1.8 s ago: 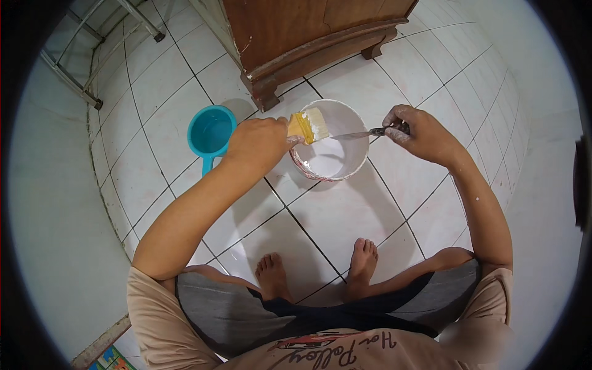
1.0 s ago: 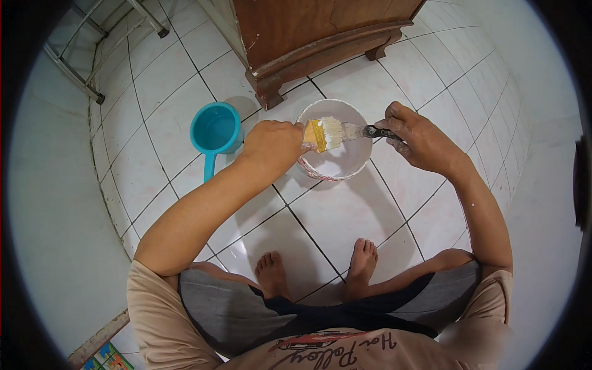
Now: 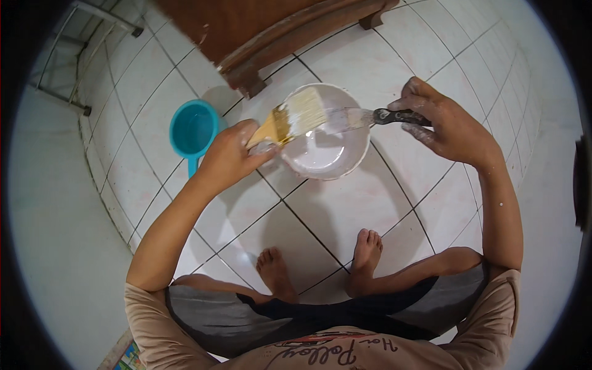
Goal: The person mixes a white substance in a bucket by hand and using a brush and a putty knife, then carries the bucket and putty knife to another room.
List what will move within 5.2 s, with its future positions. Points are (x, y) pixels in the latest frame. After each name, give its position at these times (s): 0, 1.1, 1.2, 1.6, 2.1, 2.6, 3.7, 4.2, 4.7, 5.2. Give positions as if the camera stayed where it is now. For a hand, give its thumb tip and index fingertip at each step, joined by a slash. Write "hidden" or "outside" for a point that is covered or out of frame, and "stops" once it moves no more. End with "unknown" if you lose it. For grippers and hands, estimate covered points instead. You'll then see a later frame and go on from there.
white paint bucket: (324, 132) (337, 165) (370, 176) (570, 229) hidden hidden hidden hidden outside outside
yellow paintbrush: (283, 123) (264, 104) (262, 89) outside hidden hidden hidden outside stops
black-handled putty knife: (375, 117) (411, 196) (464, 219) hidden hidden hidden hidden hidden hidden hidden
left hand: (273, 152)/(256, 143) (263, 157)/(259, 134) (259, 161)/(246, 123) (488, 165)/(354, 75) unknown
right hand: (411, 130)/(396, 113) (428, 232)/(424, 205) (468, 266)/(467, 226) unknown

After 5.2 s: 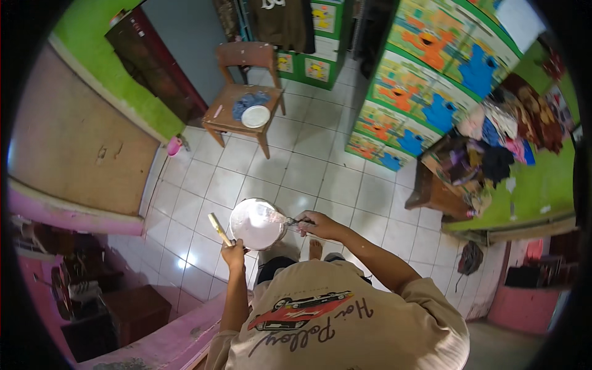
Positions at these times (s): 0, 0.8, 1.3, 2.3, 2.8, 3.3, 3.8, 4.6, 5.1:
white paint bucket: (257, 225) (237, 179) (229, 201) (240, 179) (241, 184) (255, 207) (273, 205) (314, 197) (308, 202)
yellow paintbrush: (220, 230) (210, 192) (202, 223) (214, 197) (212, 201) (222, 219) (242, 218) (289, 204) (282, 218)
black-handled putty knife: (282, 220) (265, 108) (256, 107) (261, 106) (293, 106) (386, 153) (438, 197) stops
round white bucket lid: (255, 117) (255, 117) (255, 117) (260, 120) (291, 121) (376, 160) (430, 199) (435, 197) (439, 196)
left hand: (241, 239)/(237, 240) (226, 194)/(225, 198) (224, 216)/(221, 219) (235, 190)/(233, 194) (233, 200)/(233, 202) (243, 218)/(242, 224) (265, 219)/(262, 222) (307, 210)/(301, 212) (302, 218)/(297, 223)
right hand: (300, 227)/(296, 223) (291, 128)/(287, 128) (275, 127)/(273, 128) (277, 123)/(279, 126) (307, 128)/(307, 131) (388, 174)/(386, 177) (427, 216)/(424, 217) (427, 211)/(423, 213) (416, 218)/(410, 223)

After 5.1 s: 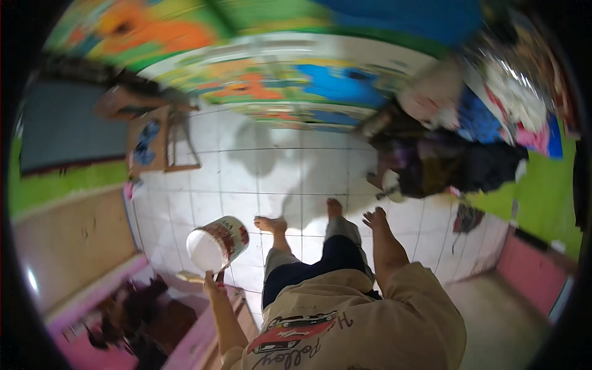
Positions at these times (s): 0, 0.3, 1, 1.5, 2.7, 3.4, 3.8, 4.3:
white paint bucket: (216, 245) (211, 256) (197, 285) (192, 281) (180, 265) (202, 275) (201, 277) (218, 273)
yellow paintbrush: (191, 277) (193, 285) (196, 312) (192, 311) (174, 292) (188, 300) (188, 311) (203, 308)
small pink utility knife: (131, 157) (131, 157) (131, 157) (131, 157) (217, 162) (377, 210) hidden hidden
left hand: (209, 272)/(211, 271) (207, 277)/(209, 277) (203, 301)/(205, 304) (194, 296)/(199, 299) (182, 281)/(184, 282) (203, 288)/(205, 291) (209, 297)/(205, 300) (224, 294)/(223, 295)
right hand: (376, 204)/(372, 206) (352, 190)/(354, 191) (187, 164)/(190, 160) (147, 153)/(145, 149) (233, 164)/(235, 161) (371, 213)/(369, 218) (413, 189)/(408, 204) (387, 211)/(392, 214)

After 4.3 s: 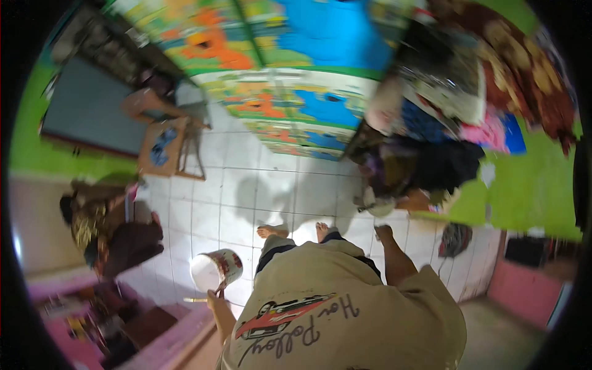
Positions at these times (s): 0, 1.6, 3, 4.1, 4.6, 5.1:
white paint bucket: (216, 270) (233, 294) (195, 253) (223, 280) (245, 289) (275, 303)
yellow paintbrush: (195, 300) (238, 324) (195, 281) (240, 308) (266, 311) (298, 323)
blue cloth: (163, 146) (174, 156) (193, 194) (200, 212) stops
wooden chair: (163, 142) (163, 142) (163, 142) (180, 157) (181, 160) (192, 162)
left hand: (217, 289)/(216, 291) (237, 304)/(244, 304) (196, 263)/(204, 268) (226, 282)/(237, 284) (254, 293)/(263, 296) (284, 309)/(292, 307)
right hand: (372, 230)/(377, 233) (173, 164)/(173, 147) (178, 180)/(174, 172) (174, 104)/(177, 98) (185, 119)/(192, 117) (199, 132)/(205, 133)

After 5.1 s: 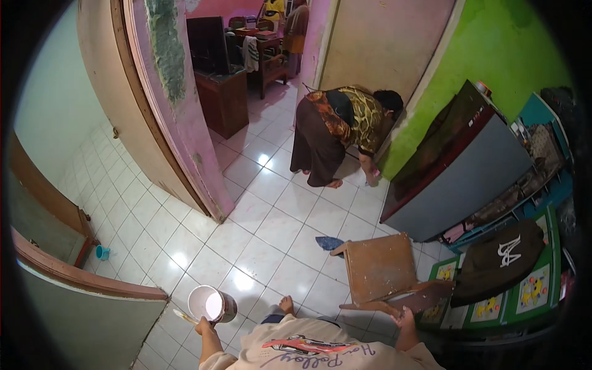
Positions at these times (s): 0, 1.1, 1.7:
white paint bucket: (212, 305) (166, 268) (139, 237)
yellow paintbrush: (185, 317) (140, 268) (116, 239)
wooden chair: (382, 272) (331, 293) (316, 294)
left hand: (204, 314)/(202, 318) (154, 275)/(152, 276) (128, 243)/(127, 247)
right hand: (405, 306)/(401, 307) (316, 327)/(314, 326) (282, 333)/(293, 330)

